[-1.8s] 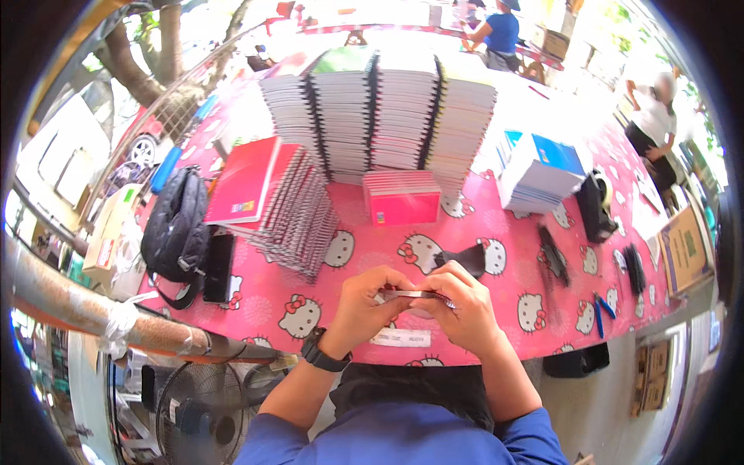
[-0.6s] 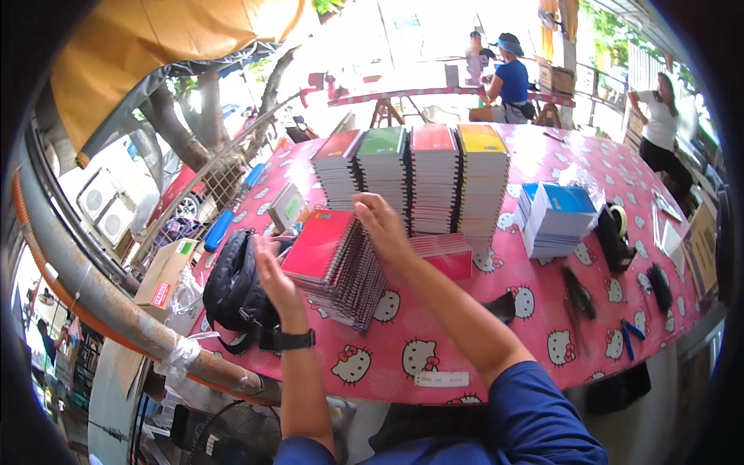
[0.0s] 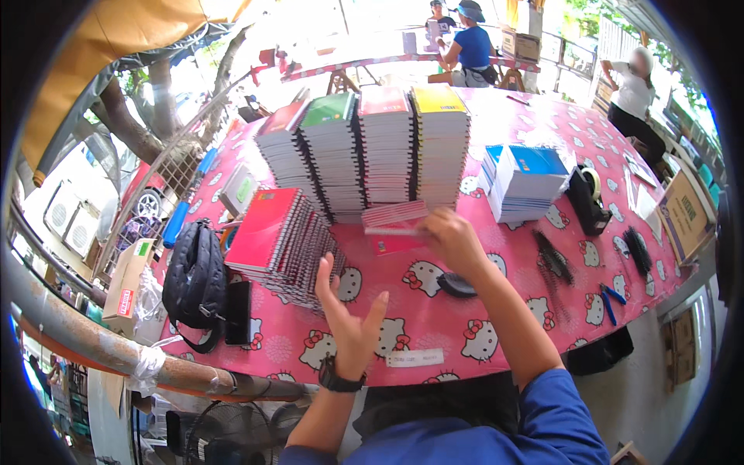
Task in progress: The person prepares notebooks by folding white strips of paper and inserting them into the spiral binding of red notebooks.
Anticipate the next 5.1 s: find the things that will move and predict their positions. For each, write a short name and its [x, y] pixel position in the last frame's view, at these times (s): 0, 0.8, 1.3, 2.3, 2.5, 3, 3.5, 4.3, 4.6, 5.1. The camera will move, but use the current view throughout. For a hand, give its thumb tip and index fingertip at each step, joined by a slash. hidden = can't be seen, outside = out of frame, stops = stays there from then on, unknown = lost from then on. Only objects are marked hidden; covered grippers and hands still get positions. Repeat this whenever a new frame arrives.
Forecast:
red spiral notebook: [398, 237] [439, 317] [444, 311] [444, 314] [437, 316] [438, 316] [435, 322] [435, 317] [430, 317] [428, 314]
curved black rubber pad: [456, 285] [456, 285] [456, 285] [456, 285] [456, 285] [460, 283] [480, 318] [480, 307] [472, 312] [475, 293]
black spiral coil: hidden hidden hidden [492, 322] [486, 326] [485, 336] [482, 345] [485, 332] [485, 338] [477, 329]
left hand: [380, 295]/[338, 268] [428, 323]/[437, 314] [449, 319]/[455, 307] [459, 327]/[462, 309] [468, 339]/[465, 320] [469, 343]/[466, 325] [438, 334]/[439, 324] [442, 328]/[436, 304] [435, 327]/[432, 312] [437, 325]/[432, 313]
right hand: [425, 235]/[422, 227] [529, 270]/[533, 267] [556, 272]/[560, 266] [483, 318]/[474, 297] [479, 316]/[470, 298] [457, 302]/[469, 271] [483, 323]/[479, 308] [478, 322]/[471, 305] [481, 324]/[469, 308] [467, 330]/[470, 298]

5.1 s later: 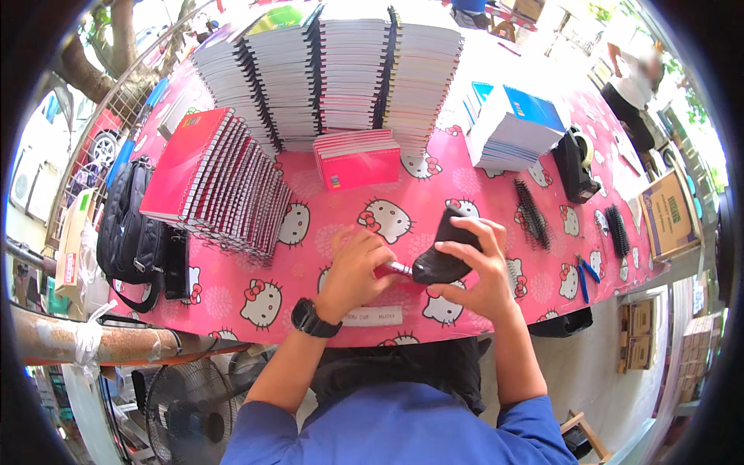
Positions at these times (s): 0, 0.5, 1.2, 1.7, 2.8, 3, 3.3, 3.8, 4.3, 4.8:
red spiral notebook: [386, 267] [388, 281] [394, 266] [393, 268] [395, 273] [395, 273] [397, 274] [389, 273] [396, 286] [409, 269]
curved black rubber pad: [446, 250] [440, 277] [455, 237] [460, 230] [460, 230] [460, 230] [460, 230] [460, 230] [446, 240] [446, 261]
black spiral coil: [442, 287] [456, 307] [444, 277] [435, 274] [447, 278] [447, 278] [447, 280] [435, 281] [434, 304] [446, 295]
left hand: [395, 278]/[390, 265] [392, 290]/[390, 278] [398, 274]/[390, 260] [397, 275]/[399, 263] [394, 277]/[398, 266] [393, 278]/[396, 266] [393, 278]/[396, 267] [400, 282]/[399, 267] [400, 295]/[403, 277] [398, 266]/[387, 239]
right hand: [432, 291]/[438, 253] [453, 288]/[437, 272] [447, 258]/[453, 237] [417, 277]/[421, 260] [410, 276]/[418, 264] [411, 280]/[417, 271] [418, 277]/[413, 255] [413, 277]/[412, 234] [432, 267]/[435, 229] [459, 271]/[430, 264]

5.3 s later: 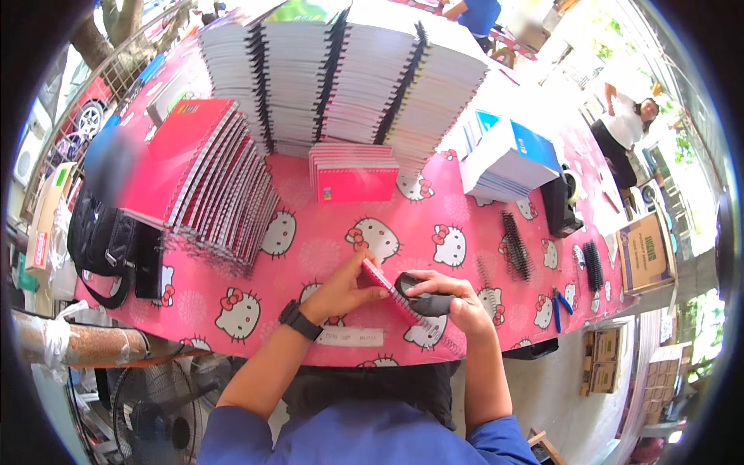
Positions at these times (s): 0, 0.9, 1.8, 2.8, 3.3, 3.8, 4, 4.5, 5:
red spiral notebook: [391, 292] [401, 294] [327, 305] [170, 145] stops
red spiral notebook: [356, 185] [356, 185] [356, 185] [353, 172] [354, 289] [379, 296] stops
curved black rubber pad: [424, 296] [428, 249] [420, 259] [420, 259] [420, 259] [420, 259] [420, 259] [420, 259] [415, 256]
black spiral coil: [409, 309] [405, 288] [327, 303] [197, 154] stops
black spiral coil: [486, 280] [486, 280] [486, 280] [486, 280] [486, 280] [482, 280] [459, 307] [442, 318] [440, 325]
left hand: [387, 296]/[377, 272] [388, 288]/[380, 267] [338, 308]/[327, 294] [150, 203]/[109, 193] [350, 301]/[340, 281] [392, 308]/[410, 300] [399, 309]/[408, 301] [403, 310]/[409, 302] [420, 324]/[422, 312]
right hand: [429, 301]/[414, 283] [409, 258]/[425, 230] [341, 315]/[348, 297] [375, 160]/[376, 150] [387, 297]/[388, 290] [474, 274]/[477, 266] [444, 307]/[444, 295] [430, 322]/[429, 306] [421, 273]/[421, 252]

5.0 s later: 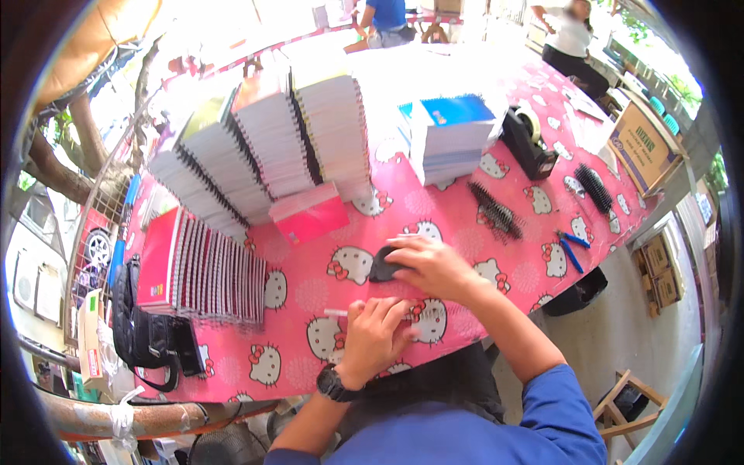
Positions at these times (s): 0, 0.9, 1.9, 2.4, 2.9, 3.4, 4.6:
red spiral notebook: [370, 313] [368, 321] [367, 308] [379, 306] [380, 306] [361, 306] [147, 259]
curved black rubber pad: [387, 264] [408, 287] [399, 291] [388, 281] [392, 265] stops
black spiral coil: [428, 317] [407, 332] [383, 316] [385, 306] [381, 303] [371, 303] [173, 243]
left hand: [412, 323]/[408, 311] [381, 331]/[374, 316] [365, 313]/[344, 280] [372, 307]/[355, 289] [373, 305]/[355, 287] [363, 306]/[352, 299] [136, 266]/[132, 262]
right hand: [398, 277]/[390, 258] [411, 315]/[395, 272] [397, 301]/[394, 288] [386, 291]/[383, 282] [378, 284]/[382, 249] [356, 313]/[365, 295] [169, 194]/[174, 193]

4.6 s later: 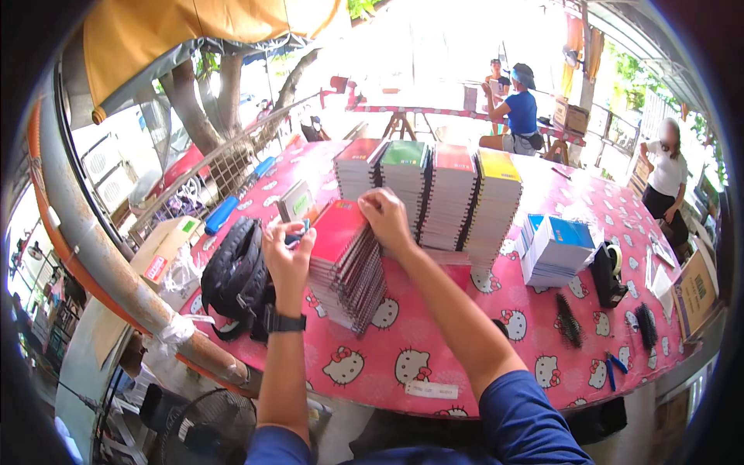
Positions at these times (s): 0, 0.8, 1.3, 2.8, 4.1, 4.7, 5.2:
red spiral notebook: hidden [441, 273] [444, 357] [472, 340] stops
bundle of black spiral coils: [567, 320] [567, 320] [567, 320] [548, 350] [552, 347] [552, 341] [552, 341]
left hand: [302, 228]/[295, 223] [368, 360]/[347, 346] [433, 362]/[430, 348] [480, 347]/[487, 344] stops
right hand: [362, 195]/[362, 198] [459, 265]/[457, 258] [471, 359]/[472, 356] [533, 340]/[543, 330] [552, 327]/[552, 321] [506, 357]/[506, 346] [497, 367]/[499, 345]

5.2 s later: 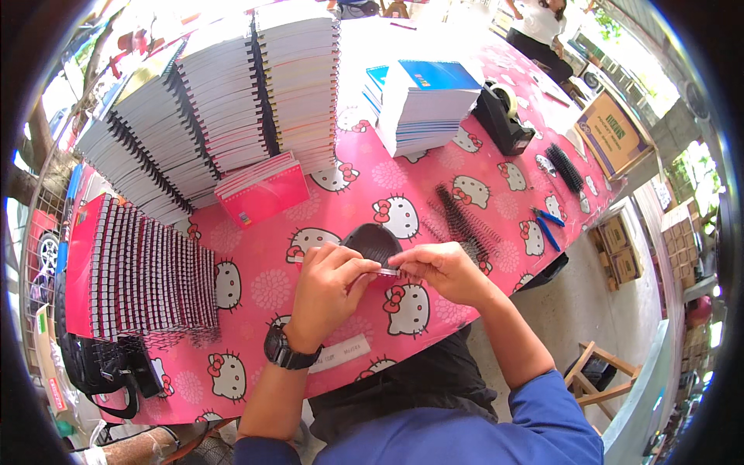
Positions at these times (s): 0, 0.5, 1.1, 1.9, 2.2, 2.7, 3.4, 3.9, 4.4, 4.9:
red spiral notebook: [355, 270] [348, 284] [350, 281] [357, 282] [359, 282] [364, 275] [374, 272] [356, 299] [355, 318] [360, 346]
curved black rubber pad: [372, 243] [372, 243] [379, 247] [405, 260] [414, 269] [401, 259] [381, 226] stops
black spiral coil: [418, 276] [428, 293] [428, 305] [424, 303] [421, 299] [406, 289] [376, 269] [350, 280] [339, 293] [337, 321]
left hand: [374, 275]/[375, 268] [390, 294]/[391, 282] [392, 310]/[386, 289] [364, 291]/[353, 282] [364, 292]/[358, 276] [364, 284]/[336, 253] [368, 280]/[340, 258] [346, 290]/[338, 276] [329, 304]/[326, 292] [328, 324]/[326, 315]
right hand: [403, 289]/[391, 260] [399, 250]/[386, 232] [403, 275]/[374, 235] [416, 272]/[400, 262] [417, 279]/[399, 266] [405, 271]/[388, 260] [377, 244]/[383, 203] [362, 289]/[354, 269] [348, 307]/[341, 284] [337, 339]/[348, 314]

